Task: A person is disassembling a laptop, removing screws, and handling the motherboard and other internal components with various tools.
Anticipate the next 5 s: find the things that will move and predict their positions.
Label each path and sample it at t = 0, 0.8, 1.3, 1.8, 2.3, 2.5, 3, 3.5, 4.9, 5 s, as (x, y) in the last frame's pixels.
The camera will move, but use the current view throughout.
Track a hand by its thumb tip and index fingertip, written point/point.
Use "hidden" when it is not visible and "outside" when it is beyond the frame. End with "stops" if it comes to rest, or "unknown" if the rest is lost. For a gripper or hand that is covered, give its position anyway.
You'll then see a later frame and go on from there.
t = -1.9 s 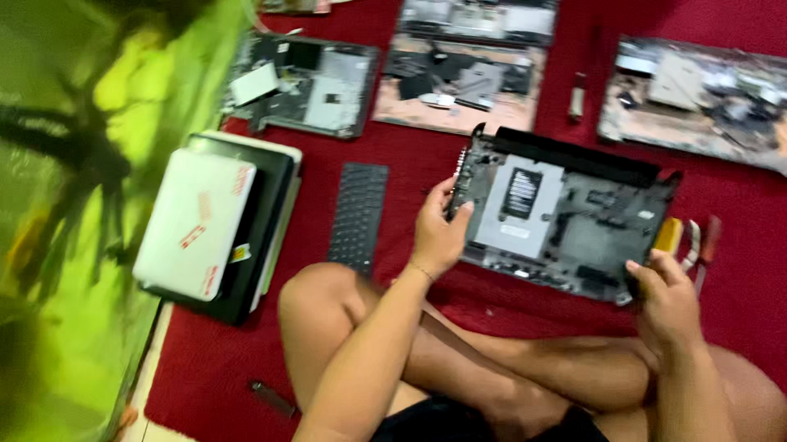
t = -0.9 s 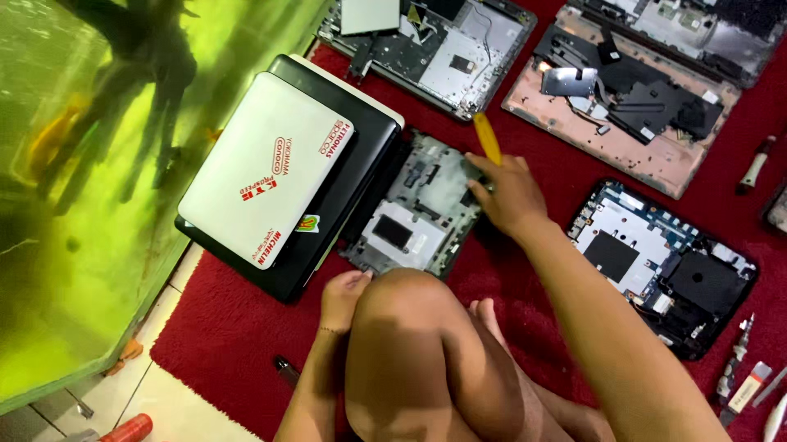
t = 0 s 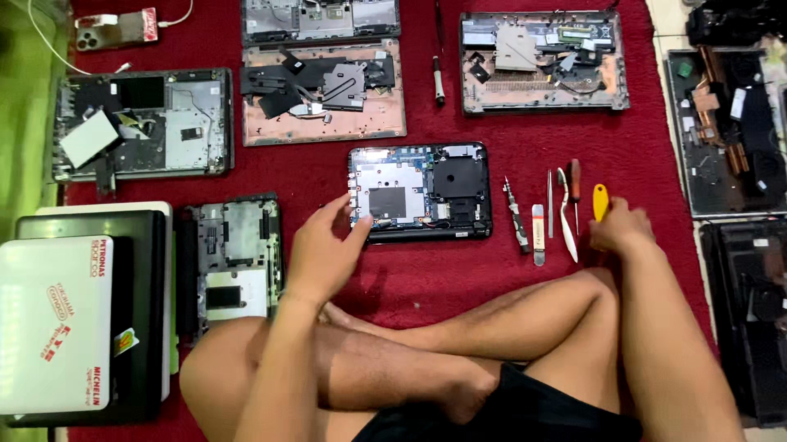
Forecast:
small laptop with exposed blue motherboard: (419, 192) (431, 222) stops
black square drive bracket: (457, 178) (457, 178) (468, 208) (461, 195) (250, 270) (252, 279) stops
black and silver precision screwdriver: (515, 216) (515, 216) (515, 216) (515, 216) (515, 216) (515, 216) (515, 216) (516, 205) (450, 253) (450, 253)
left hand: (367, 221)/(354, 199) (389, 241)/(359, 219) (436, 259)/(433, 225) (412, 220)/(395, 193) (224, 280)/(224, 279) (235, 292)/(234, 290) (351, 238)/(342, 216) (411, 253)/(411, 229) (437, 264)/(436, 259) (437, 265)/(436, 258)
right hand: (589, 229)/(608, 204) (484, 227)/(500, 218) (486, 216)/(497, 205) (486, 189)/(493, 181) (266, 260)/(259, 243) (277, 269)/(269, 250) (497, 230)/(492, 209) (514, 225)/(520, 208) (458, 264)/(452, 251) (458, 264)/(452, 252)

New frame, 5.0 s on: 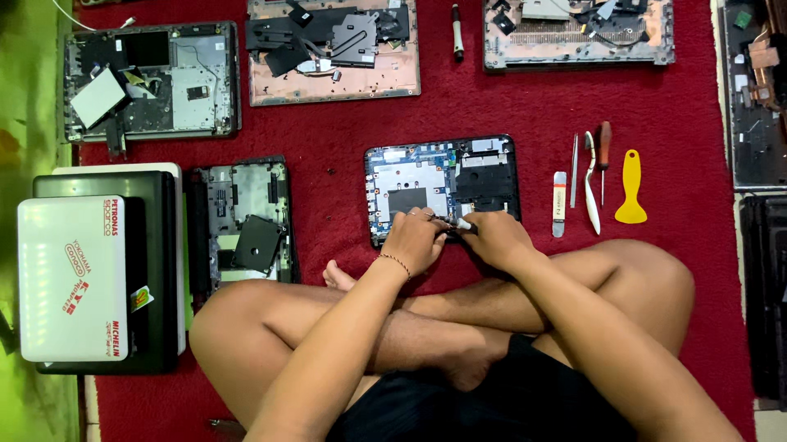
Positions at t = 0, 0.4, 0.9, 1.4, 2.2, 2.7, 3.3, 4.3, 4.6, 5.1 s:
black and silver precision screwdriver: (460, 223) (461, 222) (458, 224) (483, 213) (338, 160) (335, 210) (521, 191) (455, 199) (416, 171) (401, 167)
long black laptop battery: hidden hidden hidden (451, 238) (266, 180) (229, 220) (219, 244) stops
left hand: (446, 236)/(445, 229) (447, 237)/(447, 229) (441, 238)/(440, 233) (446, 250)/(449, 227) (263, 217)/(263, 194) (234, 246)/(225, 241) (356, 232)/(336, 187) (374, 214)/(366, 187) (375, 206)/(368, 176) (375, 204)/(371, 177)
right hand: (468, 235)/(463, 223) (466, 234)/(462, 227) (465, 237)/(463, 226) (474, 229)/(474, 224) (306, 176)/(321, 158) (329, 226)/(344, 229) (511, 190)/(520, 180) (447, 205)/(455, 196) (422, 173)/(432, 164) (410, 167)/(415, 158)

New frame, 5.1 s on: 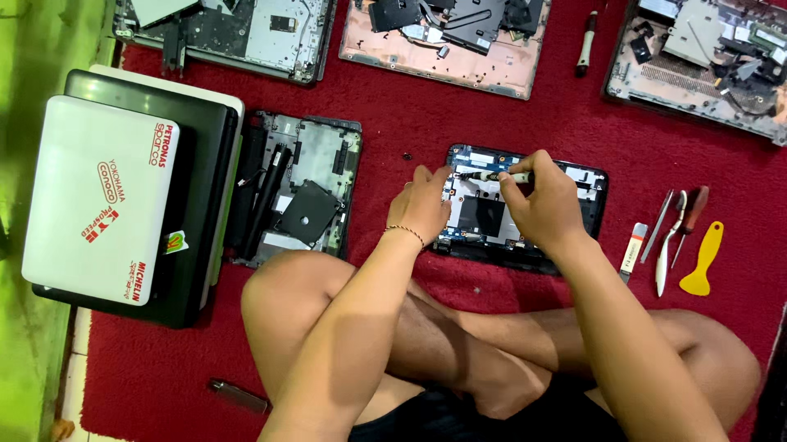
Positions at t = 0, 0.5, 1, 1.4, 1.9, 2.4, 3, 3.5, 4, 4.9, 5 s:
black and silver precision screwdriver: (498, 177) (495, 176) (472, 166) (469, 169) (472, 167) (467, 169) (473, 174) (497, 176) (537, 178) stops
left hand: (448, 204)/(449, 173) (446, 205)/(448, 175) (441, 199)/(442, 174) (411, 163)/(412, 151) (408, 155)/(406, 144) (438, 188)/(444, 174) (439, 189)/(444, 174) (447, 188)/(454, 180) (438, 187)/(431, 191) (408, 219)/(406, 221) (407, 222)/(405, 222)
right hand: (505, 179)/(514, 171) (500, 177)/(507, 170) (475, 165)/(495, 172) (471, 174)/(482, 165) (472, 176)/(481, 153) (477, 173)/(480, 149) (489, 179)/(477, 154) (496, 180)/(505, 170) (538, 189)/(550, 175) (537, 183)/(549, 174) (536, 183)/(550, 173)

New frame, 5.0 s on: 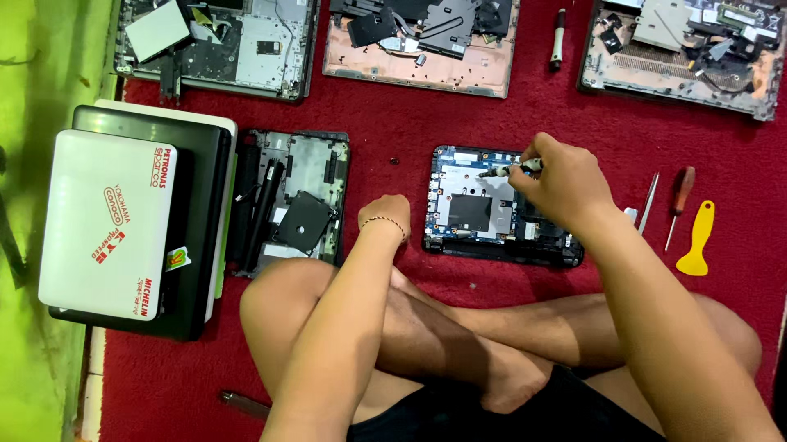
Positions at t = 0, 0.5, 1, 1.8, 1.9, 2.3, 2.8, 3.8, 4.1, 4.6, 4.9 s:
black and silver precision screwdriver: (514, 168) (516, 180) (504, 186) (520, 187) (519, 186) (518, 187) (508, 188) (504, 188) (502, 186) (504, 187) (513, 187)
left hand: (398, 223)/(397, 224) (425, 204)/(424, 196) (433, 209)/(442, 184) (433, 209)/(442, 182) (434, 210)/(441, 182) (433, 210)/(441, 182) (433, 216)/(441, 183) (438, 203)/(439, 182) (437, 202)/(440, 184) (438, 200)/(441, 184) (441, 197)/(446, 184)
right hand: (515, 174)/(528, 163) (514, 182)/(528, 174) (505, 192)/(516, 182) (521, 192)/(534, 180) (519, 192)/(533, 183) (518, 193)/(530, 183) (507, 188)/(525, 188) (507, 197)/(508, 161) (513, 191)/(512, 168) (515, 190)/(515, 170) (517, 196)/(523, 183)

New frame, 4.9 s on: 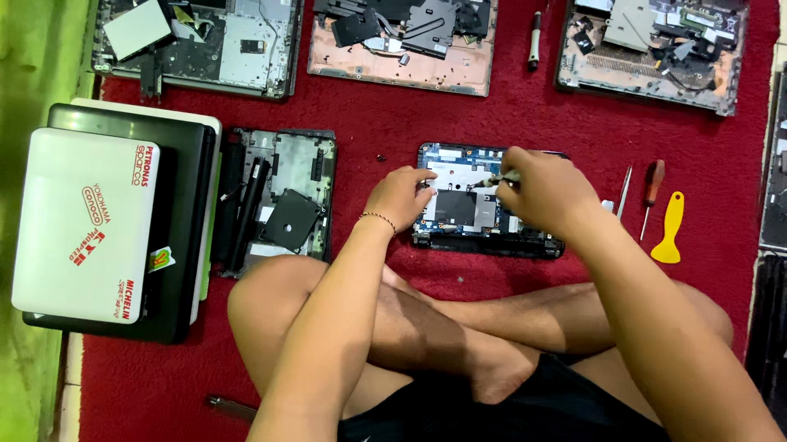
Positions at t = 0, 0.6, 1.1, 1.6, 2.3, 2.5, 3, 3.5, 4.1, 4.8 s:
black and silver precision screwdriver: (499, 179) (512, 183) (510, 216) (491, 220) (466, 221) (451, 221) (458, 218) (461, 219) (470, 217) (507, 220)
left hand: (429, 192)/(434, 179) (443, 195)/(447, 192) (402, 214)/(403, 219) (396, 211)/(397, 217) (391, 216)/(391, 219) (390, 214)/(388, 217) (426, 207)/(431, 202) (432, 210)/(437, 211) (433, 214)/(437, 211) (432, 217)/(430, 219)
right hand: (503, 187)/(509, 176) (521, 193)/(525, 175) (504, 223)/(516, 211) (491, 224)/(499, 216) (464, 218)/(485, 221) (465, 231)/(466, 225) (473, 221)/(466, 202) (477, 221)/(473, 207) (478, 230)/(476, 208) (508, 227)/(516, 215)

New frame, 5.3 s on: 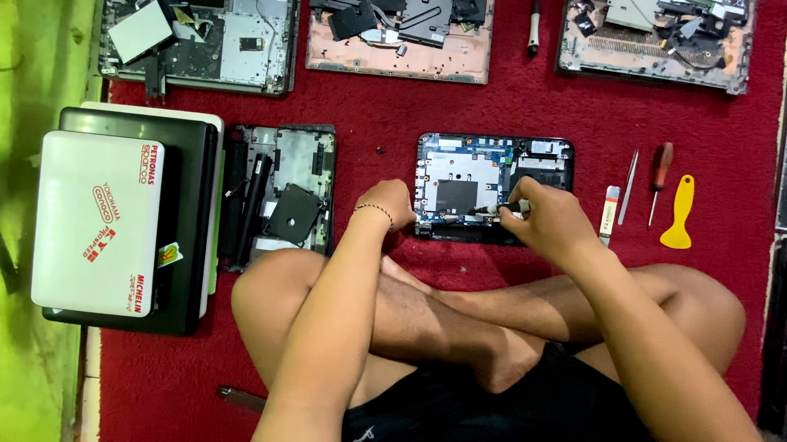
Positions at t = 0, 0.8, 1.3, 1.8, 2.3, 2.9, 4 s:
black and silver precision screwdriver: (498, 210) (486, 211) (478, 208) (484, 204) (486, 203) (505, 206) (573, 193)
left hand: (412, 215)/(408, 218) (392, 208)/(389, 207) (393, 207)/(392, 209) (406, 191)/(410, 192) (413, 192)/(417, 192) (432, 201)/(439, 190) (403, 200)/(410, 207)
right hand: (505, 212)/(516, 202) (488, 211)/(505, 210) (495, 212)/(496, 200) (490, 206)/(489, 188) (495, 210)/(488, 186) (500, 208)/(508, 202) (575, 196)/(577, 198)

